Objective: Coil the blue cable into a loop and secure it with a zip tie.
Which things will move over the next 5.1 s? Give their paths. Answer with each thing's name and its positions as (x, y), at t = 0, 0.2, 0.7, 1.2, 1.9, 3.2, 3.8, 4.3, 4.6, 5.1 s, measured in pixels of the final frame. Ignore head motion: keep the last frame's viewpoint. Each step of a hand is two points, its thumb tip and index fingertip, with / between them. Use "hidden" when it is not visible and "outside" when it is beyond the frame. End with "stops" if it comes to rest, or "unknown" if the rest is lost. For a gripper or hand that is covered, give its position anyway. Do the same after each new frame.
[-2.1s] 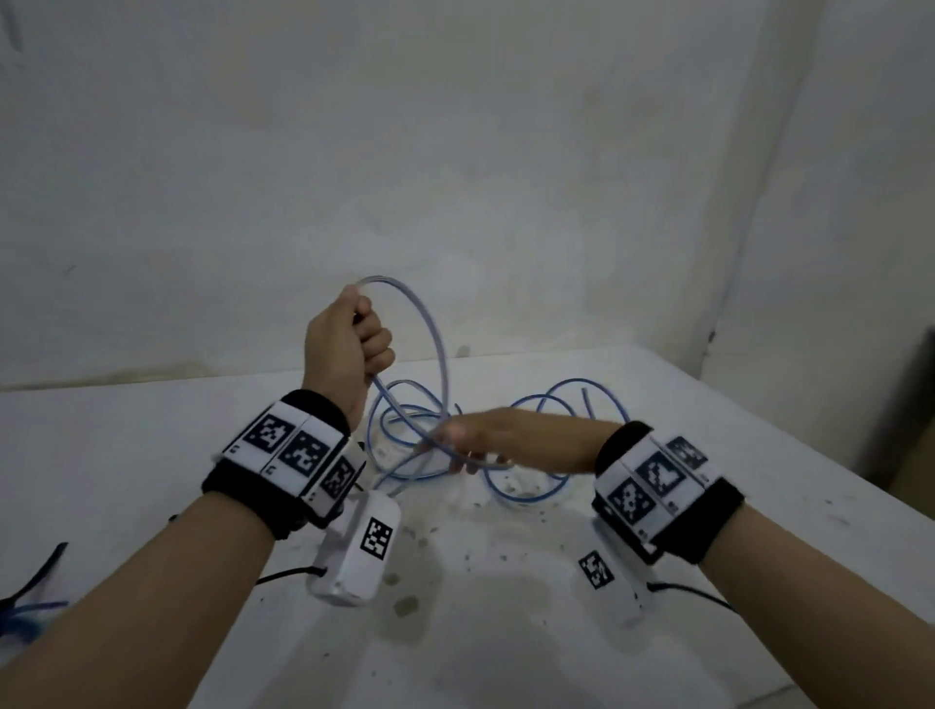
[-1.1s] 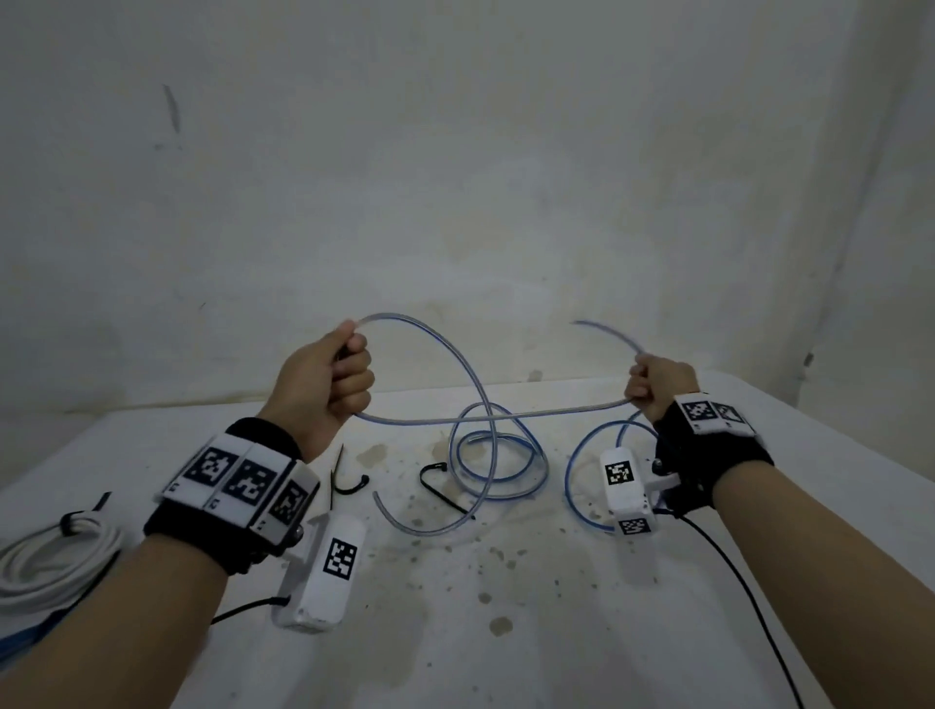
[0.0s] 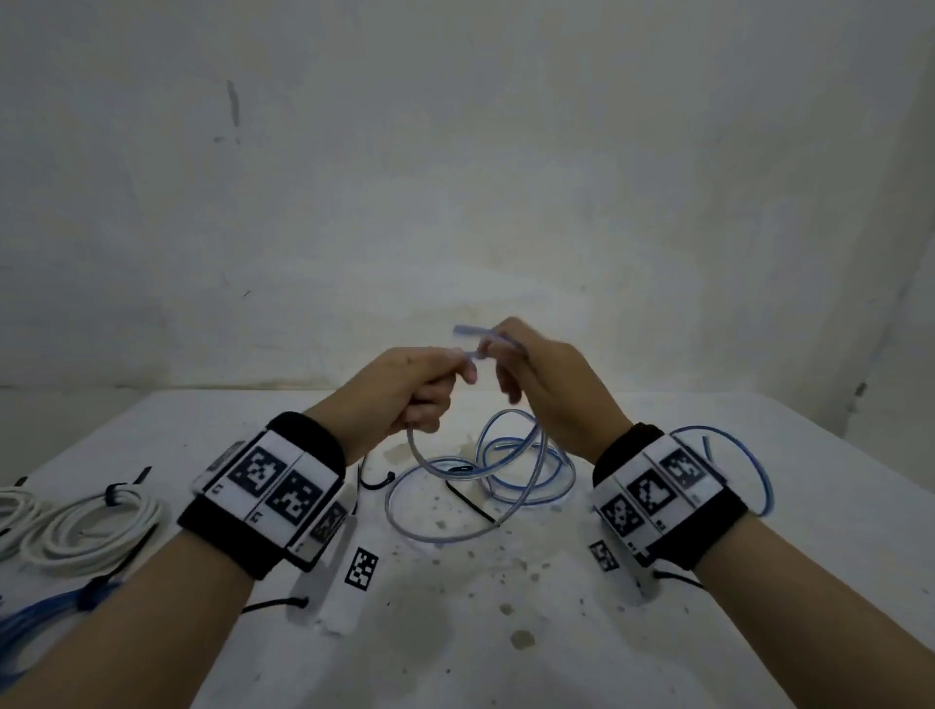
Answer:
pale blue translucent cable: (467, 468) (481, 458) (484, 462) (495, 472) (477, 466) (427, 380) (444, 412) (379, 346) (342, 341) (396, 431)
left hand: (460, 351)/(473, 386) (437, 341)/(460, 378) (446, 367)/(472, 397) (442, 375)/(461, 401) (430, 380)/(450, 411) (292, 292)/(306, 298) (422, 430)/(452, 484) (300, 325)/(316, 346) (265, 282)/(323, 309) (399, 441)/(424, 465)
right hand: (489, 346)/(478, 354) (517, 315)/(500, 340) (483, 358)/(481, 360) (473, 381)/(465, 351) (464, 384)/(444, 367) (550, 445)/(524, 458) (465, 301)/(470, 299) (506, 372)/(511, 377) (471, 455)/(438, 426) (365, 385)/(362, 380)

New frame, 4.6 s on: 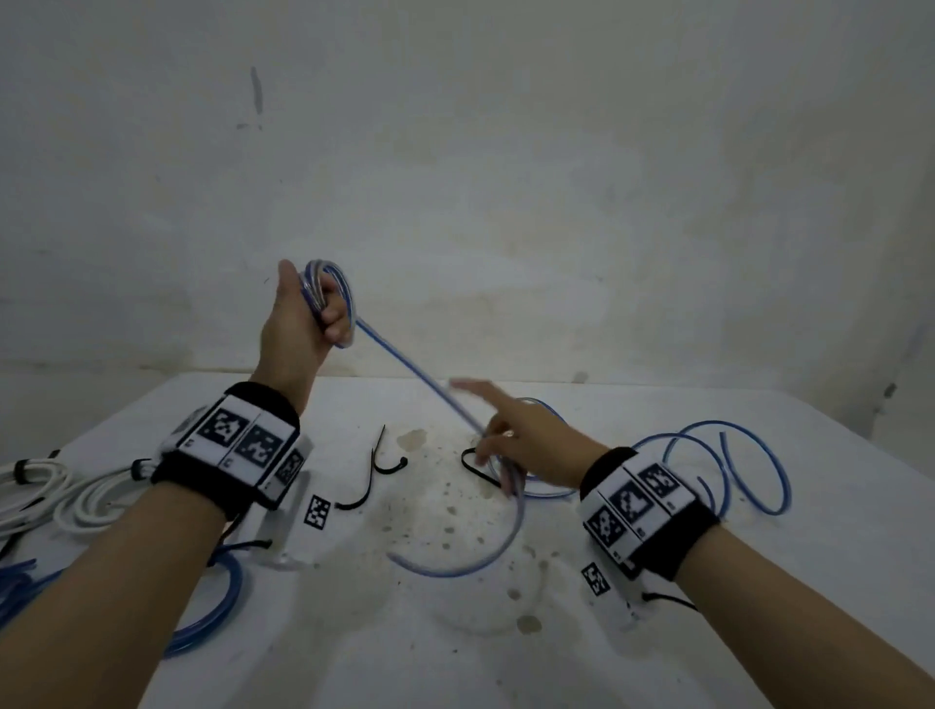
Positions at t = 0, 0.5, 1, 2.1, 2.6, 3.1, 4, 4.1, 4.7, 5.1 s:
pale blue translucent cable: (358, 325) (409, 414) (429, 396) (434, 462) (423, 471) (352, 464) (348, 439) (366, 440) (394, 459) (399, 462)
black zip tie: (384, 465) (384, 465) (384, 465) hidden hidden hidden (368, 385) (387, 388) (378, 417) (389, 414)
left hand: (284, 265)/(340, 293) (412, 425)/(436, 449) (388, 352)/(410, 377) (402, 370)/(418, 451) (397, 407)/(407, 452) (330, 397)/(339, 429) (329, 376)/(327, 413) (349, 379)/(346, 414) (366, 398)/(376, 415) (375, 402)/(388, 410)
right hand: (483, 442)/(450, 412) (379, 367)/(377, 362) (482, 375)/(483, 383) (393, 411)/(387, 382) (413, 420)/(421, 419) (356, 424)/(360, 413) (407, 412)/(401, 412) (405, 405)/(410, 411) (391, 436)/(383, 432) (395, 432)/(399, 430)

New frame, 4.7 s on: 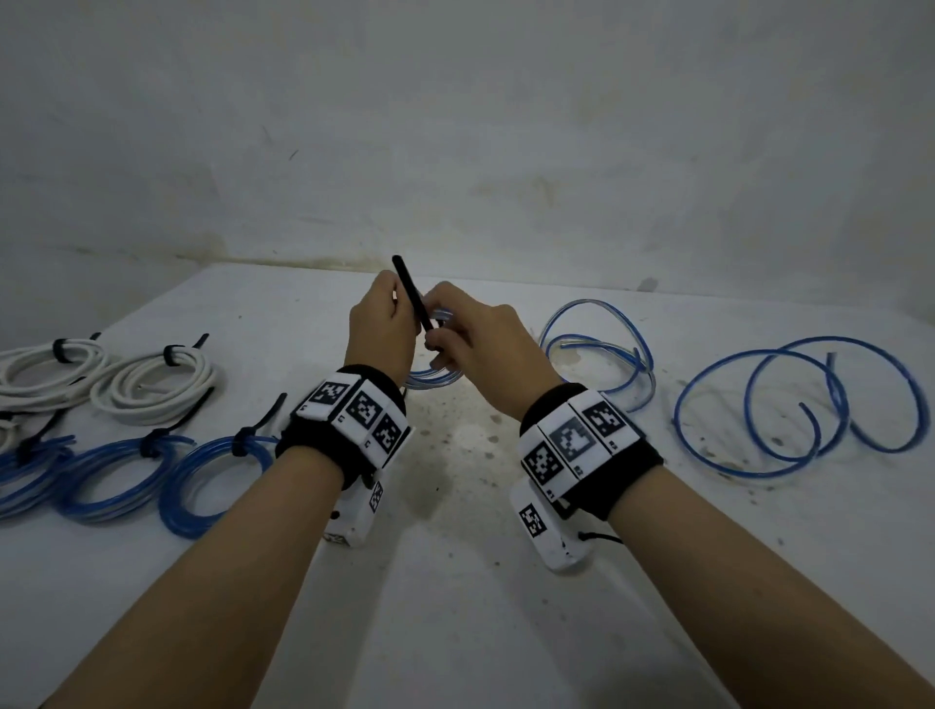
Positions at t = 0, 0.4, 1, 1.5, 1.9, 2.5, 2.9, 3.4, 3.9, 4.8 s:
pale blue translucent cable: (434, 358) (440, 364) (437, 377) (436, 382) (435, 389) (436, 393) (443, 389) (438, 387) (457, 385) (367, 415)
black zip tie: (413, 295) (428, 289) (430, 279) (435, 282) (433, 291) (430, 295) (449, 292) (437, 290) (472, 315) (418, 305)
left hand: (403, 286)/(413, 307) (412, 292)/(428, 301) (426, 289)/(444, 296) (420, 289)/(437, 301) (423, 295)/(438, 315) (421, 299)/(432, 317) (435, 297)/(457, 313) (432, 295)/(450, 315) (454, 293)/(488, 285) (435, 355)/(411, 319)
right hand: (431, 332)/(422, 326) (435, 327)/(441, 324) (436, 299)/(436, 280) (435, 297)/(444, 302) (431, 300)/(443, 306) (433, 299)/(444, 304) (447, 292)/(456, 294) (446, 302)/(456, 309) (452, 259)/(457, 299) (395, 235)/(405, 279)

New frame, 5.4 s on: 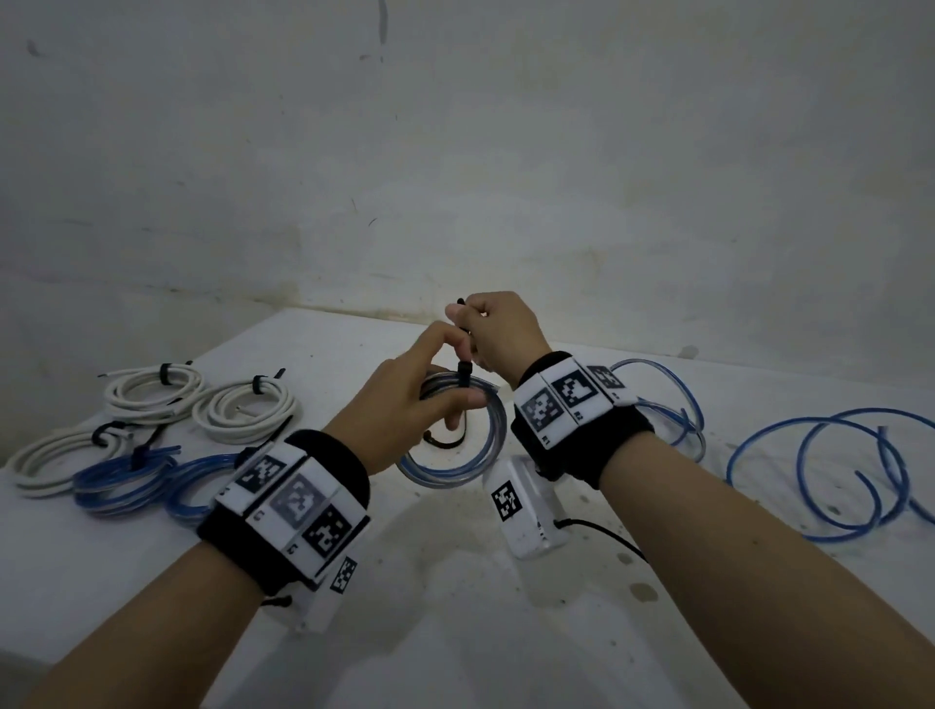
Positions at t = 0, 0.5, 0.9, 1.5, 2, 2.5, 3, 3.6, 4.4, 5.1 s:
pale blue translucent cable: (453, 431) (341, 378) (306, 403) (363, 402) stops
blue cable: (660, 409) (660, 409) (660, 409) (652, 372) (650, 383) (642, 297) (595, 292) (575, 327) (580, 356) (615, 328)
black zip tie: (465, 363) (359, 356) (341, 391) (349, 388) stops
left hand: (479, 382)/(464, 360) (349, 373)/(334, 341) (327, 417)/(325, 392) (520, 393)/(511, 376) (665, 315)/(665, 348) (587, 185)/(611, 194) (506, 213)/(523, 234) (542, 272)/(550, 311) (504, 282)/(521, 301) (576, 284)/(608, 298)
right hand: (451, 297)/(459, 334) (376, 369)/(376, 354) (333, 417)/(365, 416) (573, 399)/(593, 391) (675, 323)/(683, 333) (716, 342)/(721, 353) (740, 272)/(751, 270) (671, 217)/(658, 241) (666, 334)/(653, 318) (654, 295)/(622, 246)

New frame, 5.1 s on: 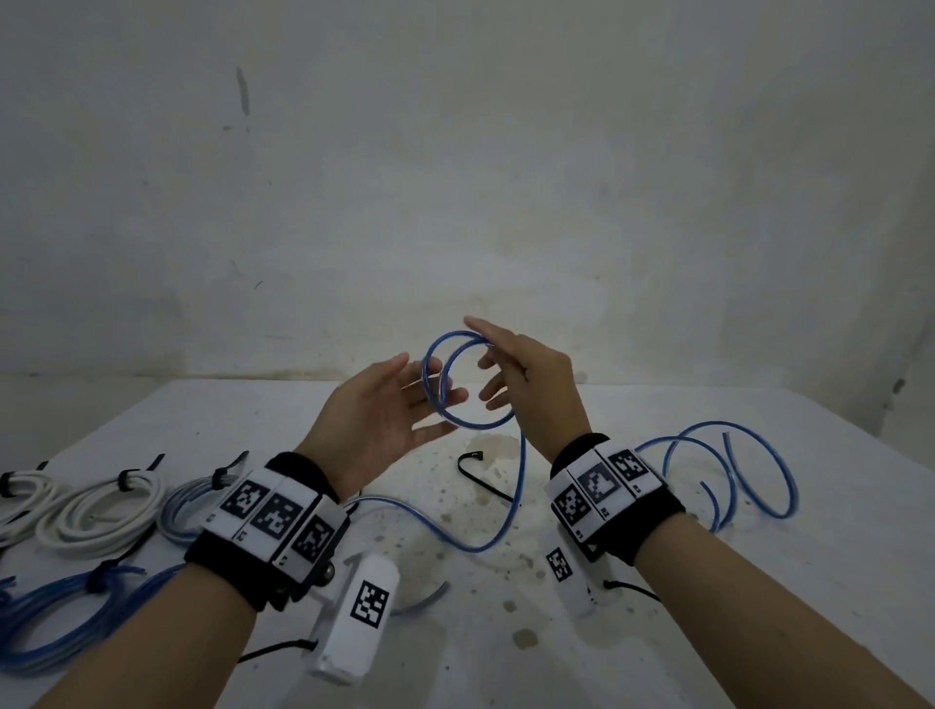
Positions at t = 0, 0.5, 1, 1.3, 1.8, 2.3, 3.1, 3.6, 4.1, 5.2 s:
blue cable: (470, 387) (447, 415) (405, 312) (363, 278) (348, 382) (469, 380) (336, 333) (462, 409) (392, 366) (404, 345)
left hand: (419, 357)/(446, 370) (416, 384)/(445, 392) (354, 278)/(370, 283) (276, 230)/(292, 232) (297, 305)/(315, 311) (458, 414)/(475, 454) (296, 278)/(313, 288) (427, 385)/(477, 456) (340, 292)/(370, 333) (365, 285)/(377, 339)
right hand: (502, 353)/(466, 312) (464, 371)/(430, 352) (498, 372)/(487, 349) (543, 395)/(513, 384) (494, 462)/(494, 474) (488, 251)/(532, 189) (497, 442)/(477, 455) (465, 268)/(463, 255) (419, 475)/(418, 486) (435, 441)/(424, 357)

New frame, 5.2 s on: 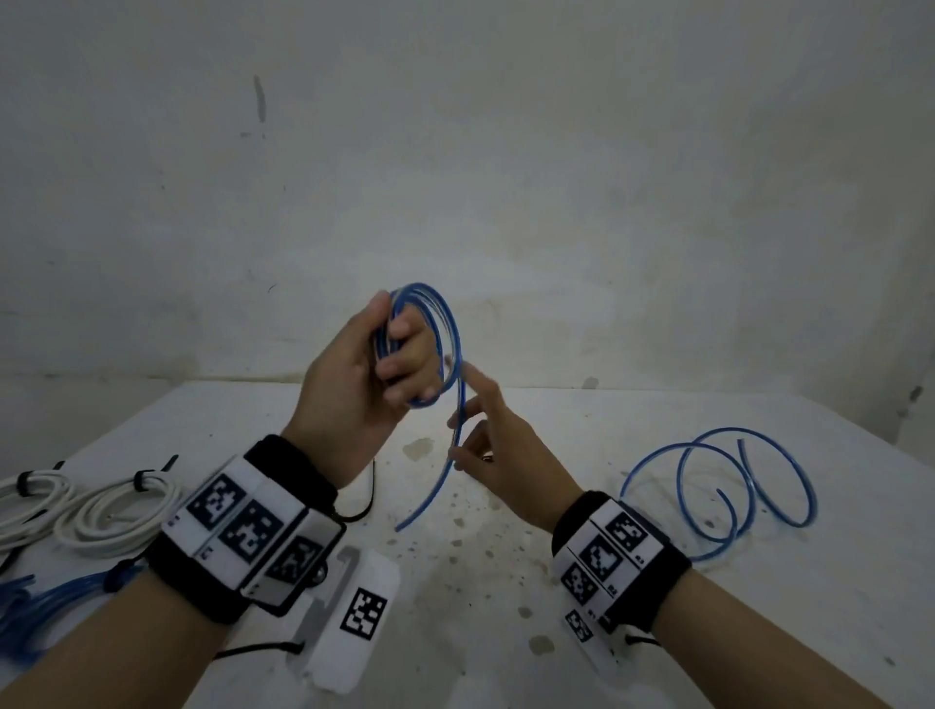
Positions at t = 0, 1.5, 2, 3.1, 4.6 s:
blue cable: (424, 348) (443, 466) (432, 469) (268, 460) (444, 492)
black zip tie: (368, 501) hidden hidden (356, 462) (450, 433)
left hand: (388, 288)/(401, 342) (439, 375)/(422, 448) (420, 400)/(415, 439) (254, 398)/(239, 416) (443, 418)/(451, 431)
right hand: (451, 445)/(442, 361) (445, 439)/(433, 396) (458, 439)/(452, 421) (368, 476)/(367, 475) (449, 430)/(456, 409)

